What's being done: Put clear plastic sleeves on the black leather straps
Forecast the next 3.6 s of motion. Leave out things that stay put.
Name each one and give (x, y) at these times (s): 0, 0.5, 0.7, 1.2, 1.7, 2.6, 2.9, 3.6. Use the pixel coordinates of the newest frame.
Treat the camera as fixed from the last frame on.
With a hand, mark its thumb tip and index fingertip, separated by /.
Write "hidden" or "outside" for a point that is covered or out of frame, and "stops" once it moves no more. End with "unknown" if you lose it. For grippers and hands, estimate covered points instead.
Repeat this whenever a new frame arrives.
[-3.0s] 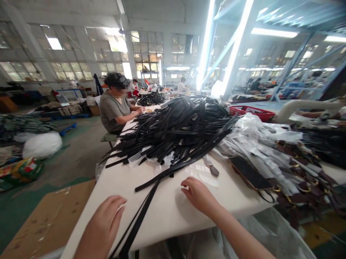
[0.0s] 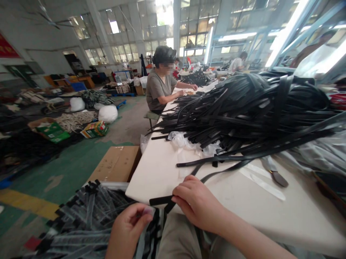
black leather strap: (181, 196) (179, 199) (178, 204) (190, 203) (195, 204) (170, 219) (168, 226) (166, 226)
clear plastic sleeve: (148, 216) (150, 215) (155, 218) (160, 218) (158, 216) (142, 220) (115, 231) (131, 222)
left hand: (151, 212)/(150, 212) (154, 214)/(152, 215) (159, 214)/(158, 217) (153, 219)/(161, 224) (161, 212)/(162, 215) (151, 210)/(147, 215) (156, 208)/(153, 226) (159, 213)/(163, 222)
right hand: (174, 198)/(176, 204) (175, 200)/(179, 206) (174, 211)/(180, 215) (182, 219)/(181, 219) (185, 217)/(180, 215) (181, 218)/(178, 222) (177, 226)/(181, 234) (175, 227)/(177, 232)

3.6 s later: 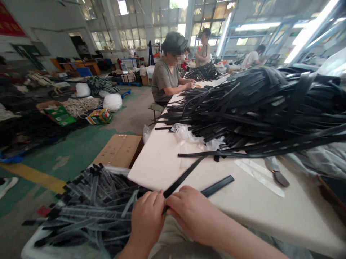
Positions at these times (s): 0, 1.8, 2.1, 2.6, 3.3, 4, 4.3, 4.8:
black leather strap: (183, 178) (187, 169) (209, 162) (214, 160) (224, 171) (222, 174) (223, 178) (216, 178)
clear plastic sleeve: hidden hidden (183, 159) (183, 177) (177, 193) (175, 198) (179, 200) (142, 190)
left hand: (158, 197)/(161, 205) (139, 175)/(141, 164) (180, 162)/(193, 161) (187, 181)/(181, 187) (186, 198)/(179, 206) (182, 204)/(177, 211) (184, 204)/(184, 211) (164, 197)/(169, 202)
right hand: (173, 209)/(174, 214) (182, 191)/(177, 176) (220, 191)/(215, 189) (233, 185)/(229, 192) (221, 201)/(228, 216) (211, 204)/(216, 214) (203, 209)/(209, 215) (193, 194)/(194, 201)

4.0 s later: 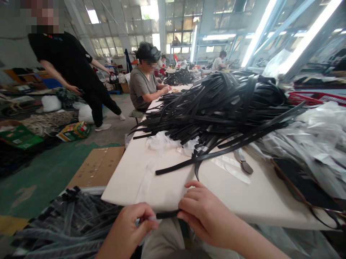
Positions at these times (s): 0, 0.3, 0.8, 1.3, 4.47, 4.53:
black leather strap: (197, 176) (198, 180) (191, 181) (181, 186) hidden hidden
black leather strap: (223, 152) (223, 152) (223, 152) (223, 152) (244, 182) (244, 182)
clear plastic sleeve: (149, 214) (154, 214) (113, 213) (100, 231) hidden hidden
clear plastic sleeve: (231, 161) (231, 161) (231, 161) hidden (221, 154) (223, 156)
left hand: (155, 219)/(151, 228) (159, 218)/(158, 226) (139, 214)/(145, 220) (138, 223)/(140, 224) (218, 156)/(222, 150) (223, 156)/(223, 150)
right hand: (180, 213)/(186, 222) (177, 219)/(182, 223) (169, 204)/(170, 211) (165, 206)/(164, 214) outside unknown

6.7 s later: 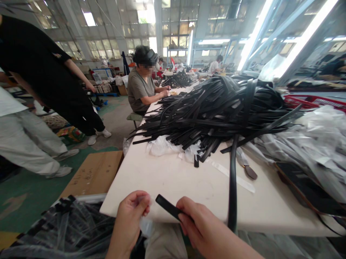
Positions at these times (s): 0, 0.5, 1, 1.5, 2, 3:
black leather strap: (232, 205) (228, 205) (215, 199) (156, 204) (138, 192) (96, 248)
clear plastic sleeve: (147, 219) (148, 225) (98, 231) (110, 227) (112, 253) outside
left hand: (151, 195)/(148, 197) (148, 225)/(153, 228) (148, 208)/(147, 217) (140, 199)/(137, 213) (103, 194)/(125, 173) (95, 235)/(82, 258)
right hand: (181, 219)/(180, 222) (186, 236)/(184, 229) (189, 204)/(195, 212) (161, 205)/(166, 204) (176, 183)/(180, 190) (151, 216)/(139, 218)

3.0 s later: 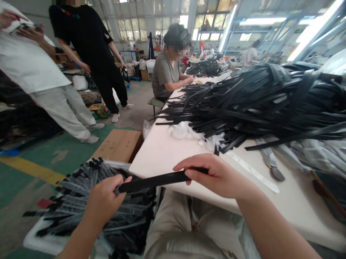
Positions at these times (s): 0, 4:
black leather strap: (297, 137) (287, 162)
clear plastic sleeve: (254, 173) (188, 182)
left hand: (130, 180)/(121, 192) (196, 175)/(186, 184)
right hand: (183, 173)/(171, 172) (228, 179)/(221, 179)

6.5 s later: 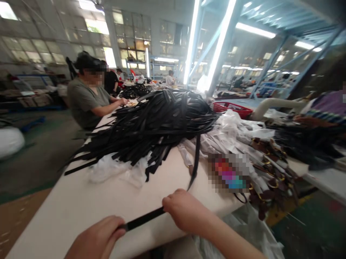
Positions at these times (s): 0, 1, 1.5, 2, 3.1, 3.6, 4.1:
black leather strap: (192, 181) (140, 218) (132, 239) (133, 235) (126, 242) (105, 239) outside
clear plastic sleeve: (123, 228) (27, 245) outside outside outside outside outside
left hand: (128, 224)/(130, 232) (94, 234)/(92, 224) (95, 235)/(85, 247) (78, 245)/outside (93, 242)/(98, 246) (101, 238)/(107, 239) (85, 257)/(87, 255)
right hand: (163, 217)/(162, 217) (154, 213)/(163, 225) (158, 225)/(164, 231) (158, 224)/(161, 225) (144, 233)/(147, 242) (138, 227)/(144, 236) (105, 245)/(116, 252)

